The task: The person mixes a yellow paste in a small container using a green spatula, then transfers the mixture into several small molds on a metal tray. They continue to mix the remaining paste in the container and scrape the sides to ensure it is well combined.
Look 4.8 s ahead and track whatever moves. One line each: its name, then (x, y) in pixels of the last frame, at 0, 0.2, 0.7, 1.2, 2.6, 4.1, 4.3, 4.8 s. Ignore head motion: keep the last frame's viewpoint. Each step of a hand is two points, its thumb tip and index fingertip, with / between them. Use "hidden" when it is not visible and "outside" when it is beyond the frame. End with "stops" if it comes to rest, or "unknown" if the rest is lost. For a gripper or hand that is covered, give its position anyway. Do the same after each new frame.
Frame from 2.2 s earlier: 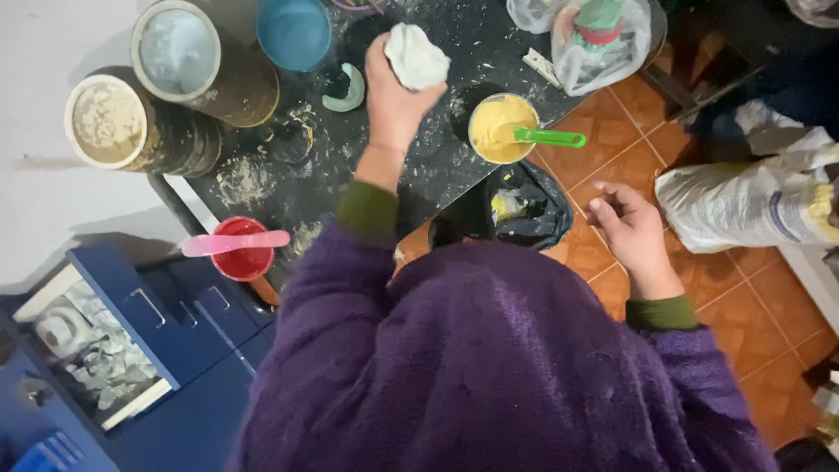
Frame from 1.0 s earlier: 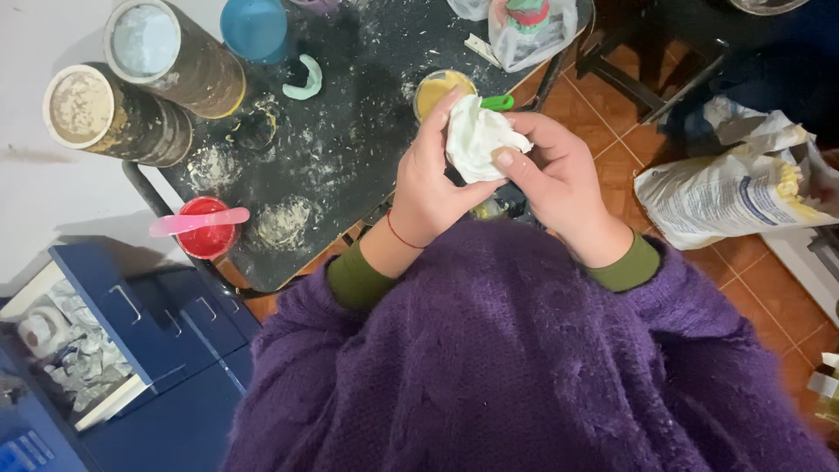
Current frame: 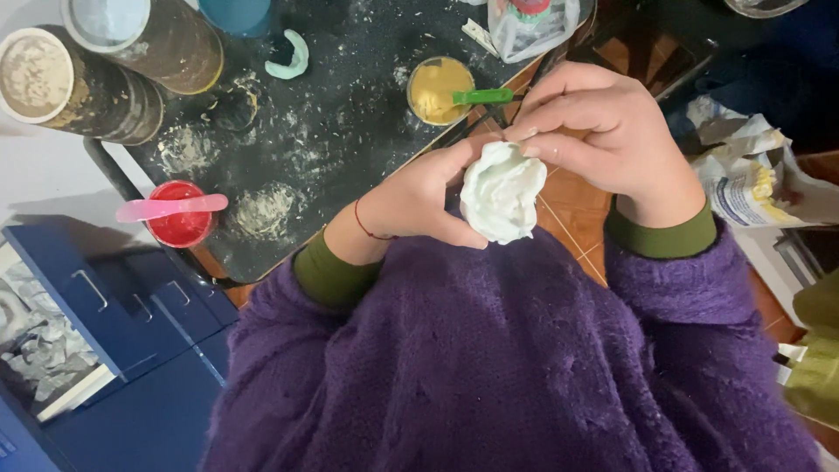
white dental impression mold: (502, 193) (506, 193) (508, 199) (448, 143) (415, 119) (443, 116) (452, 117) (440, 118)
green spatula: (476, 97) (476, 97) (476, 97) (476, 97) (529, 84) (498, 137) (476, 153) (481, 156)
left hand: (483, 245)/(519, 149) (487, 245)/(526, 153) (488, 249)/(526, 168) (454, 210)/(458, 109) (439, 152)/(400, 91) (472, 148)/(418, 83) (472, 148)/(422, 86) (465, 151)/(412, 85)
right hand: (526, 150)/(518, 134) (529, 137)/(523, 131) (518, 143)/(525, 136) (612, 120)/(619, 144) (532, 100)/(527, 84) (539, 151)/(542, 136) (513, 164)/(521, 151) (522, 163)/(527, 148)

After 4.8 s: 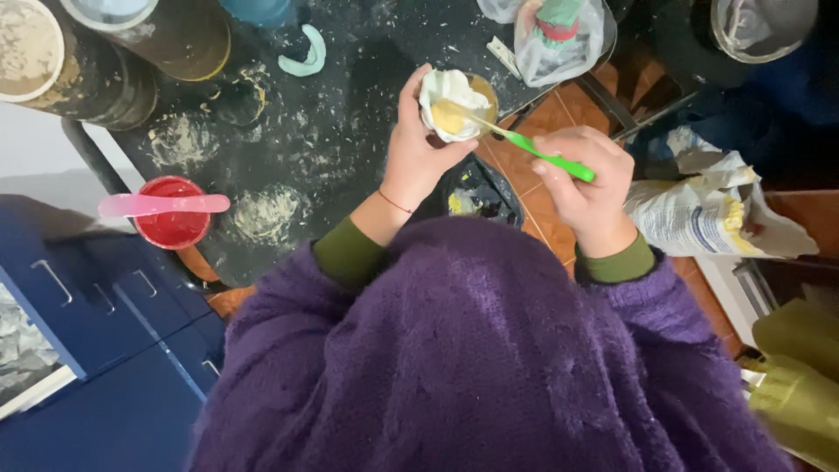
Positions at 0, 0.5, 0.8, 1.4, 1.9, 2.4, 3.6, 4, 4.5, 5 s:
white dental impression mold: (452, 105) (440, 98) (418, 86) (388, 98) (441, 122) (454, 122) stops
green spatula: (516, 139) (528, 132) (541, 108) (510, 108) (505, 96) (507, 94) (510, 96) stops
left hand: (474, 142)/(428, 67) (463, 133)/(412, 62) (444, 123)/(389, 54) (411, 129)/(359, 69) (458, 150)/(420, 94) (471, 146)/(431, 91) stops
right hand: (534, 159)/(541, 144) (540, 150)/(547, 135) (552, 126)/(556, 110) (503, 117)/(503, 103) (508, 94)/(513, 88) (510, 94)/(513, 87) (514, 96)/(514, 90) (514, 97)/(516, 90) stops

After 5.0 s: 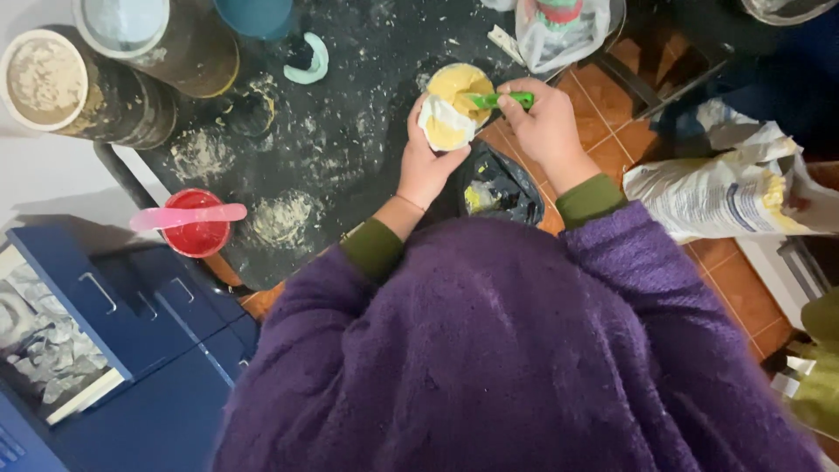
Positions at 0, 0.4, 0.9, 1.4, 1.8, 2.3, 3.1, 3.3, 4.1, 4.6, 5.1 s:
white dental impression mold: (446, 125) (446, 125) (446, 127) (444, 125) (444, 123) (446, 128) (447, 124) (448, 124) (437, 121) (418, 110) (405, 112)
left hand: (465, 148)/(424, 96) (465, 149)/(425, 98) (466, 147)/(426, 96) (464, 148)/(424, 98) (465, 150)/(426, 96) (463, 149)/(423, 96) (470, 151)/(427, 95) (469, 147)/(428, 93) (461, 145)/(416, 93) (440, 130)/(405, 89) (428, 131)/(391, 88)
right hand: (503, 100)/(504, 91) (505, 99)/(506, 91) (504, 103)/(506, 94) (504, 100)/(505, 91) (504, 96)/(505, 89) (505, 101)/(507, 93) (505, 98)/(505, 91) (505, 96)/(506, 88) (500, 108)/(502, 95) (502, 119)/(501, 108) (534, 109)/(519, 111)

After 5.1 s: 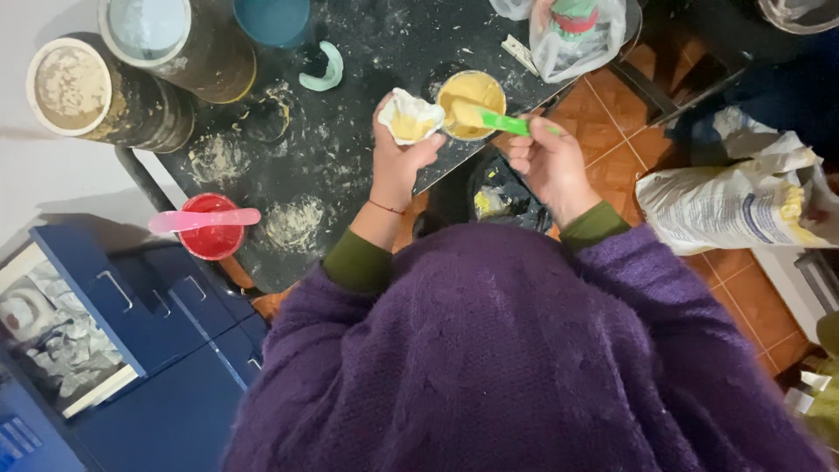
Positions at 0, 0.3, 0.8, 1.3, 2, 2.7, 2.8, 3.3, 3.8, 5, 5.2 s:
white dental impression mold: (410, 118) (437, 116) (450, 115) (446, 118) (446, 121) (445, 118) (442, 116) (440, 116) (434, 124) (443, 129) (444, 129)
green spatula: (503, 123) (525, 109) (479, 139) (483, 133) (484, 129) (486, 136) (485, 136) (499, 146) (514, 115) (504, 117) (504, 118)
left hand: (432, 138)/(397, 94) (462, 143)/(406, 84) (480, 141)/(423, 87) (478, 147)/(424, 88) (475, 149)/(422, 89) (473, 146)/(420, 86) (471, 145)/(419, 87) (468, 144)/(417, 86) (458, 146)/(414, 95) (465, 156)/(427, 103) (464, 154)/(428, 102)
right hand: (538, 118)/(523, 120) (569, 110)/(557, 104) (483, 149)/(488, 142) (490, 139)/(494, 134) (489, 132)/(493, 127) (491, 153)/(493, 143) (495, 155)/(499, 142) (508, 161)/(508, 146) (513, 118)/(518, 106) (506, 115)/(514, 107) (506, 115)/(513, 105)

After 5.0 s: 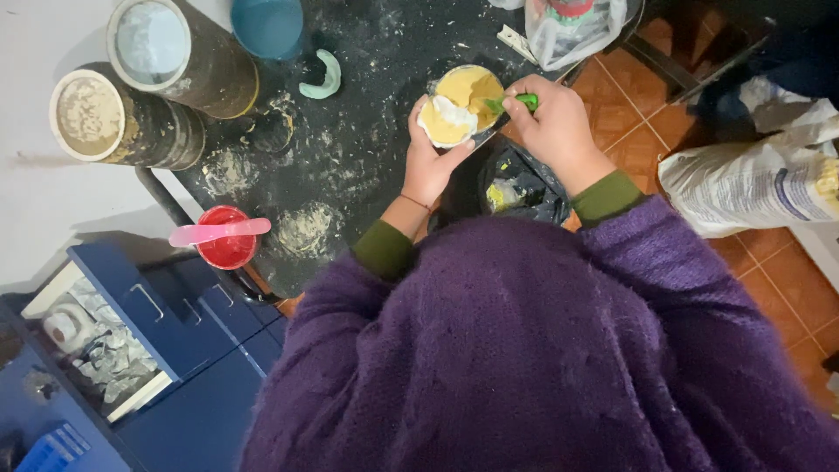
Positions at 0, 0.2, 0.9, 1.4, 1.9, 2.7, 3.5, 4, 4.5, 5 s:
white dental impression mold: (446, 122) (447, 122) (448, 128) (443, 114) (442, 108) (470, 115) (460, 116) (424, 107) (433, 109) (438, 106)
green spatula: (505, 104) (504, 104) (506, 113) (514, 120) (528, 124) (550, 141) (563, 130) (520, 107) (512, 134) (538, 106)
left hand: (470, 147)/(428, 98) (469, 145)/(429, 97) (470, 153)/(428, 99) (462, 131)/(427, 95) (461, 125)/(430, 93) (490, 151)/(457, 88) (479, 150)/(450, 87) (444, 125)/(415, 91) (448, 124)/(427, 103) (460, 129)/(417, 82)
right hand: (507, 101)/(514, 92) (507, 101)/(513, 91) (509, 118)/(511, 105) (518, 127)/(520, 113) (562, 116)/(545, 118) (567, 161)/(574, 142) (583, 146)/(592, 130) (528, 116)/(526, 100) (531, 137)/(521, 129) (575, 111)/(567, 99)

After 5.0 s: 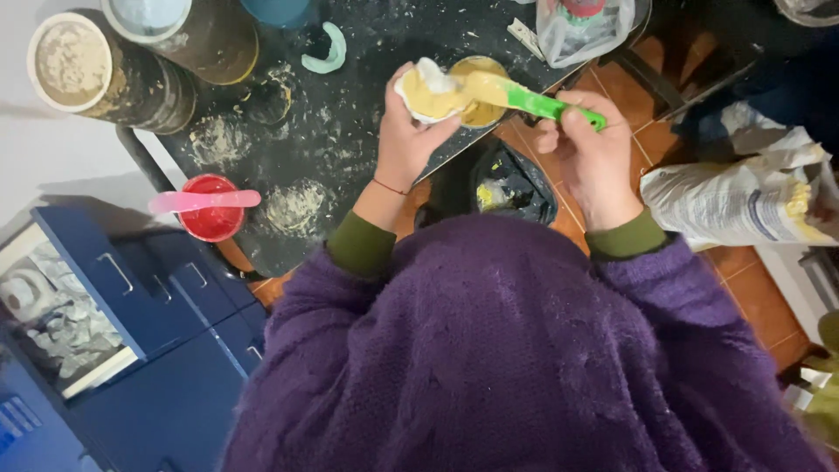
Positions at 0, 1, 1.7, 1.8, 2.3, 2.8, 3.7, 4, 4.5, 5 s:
white dental impression mold: (433, 92) (441, 96) (435, 94) (435, 95) (435, 95) (434, 96) (447, 105) (445, 107) (391, 97) (451, 130)
green spatula: (534, 102) (535, 126) (544, 118) (543, 118) (545, 114) (524, 127) (507, 126) (507, 125) (521, 112) (534, 137)
left hand: (453, 117)/(413, 64) (464, 132)/(429, 66) (463, 125)/(414, 62) (463, 125)/(413, 61) (463, 125)/(413, 63) (466, 127)/(415, 67) (473, 139)/(427, 73) (472, 141)/(427, 74) (424, 124)/(368, 69) (478, 158)/(437, 98)
right hand: (570, 110)/(563, 98) (551, 145)/(556, 128) (588, 121)/(572, 114) (588, 121)/(572, 115) (589, 118)/(574, 112) (561, 135)/(550, 122) (528, 146)/(531, 129) (527, 143)/(529, 126) (541, 107)/(537, 101) (582, 150)/(593, 128)

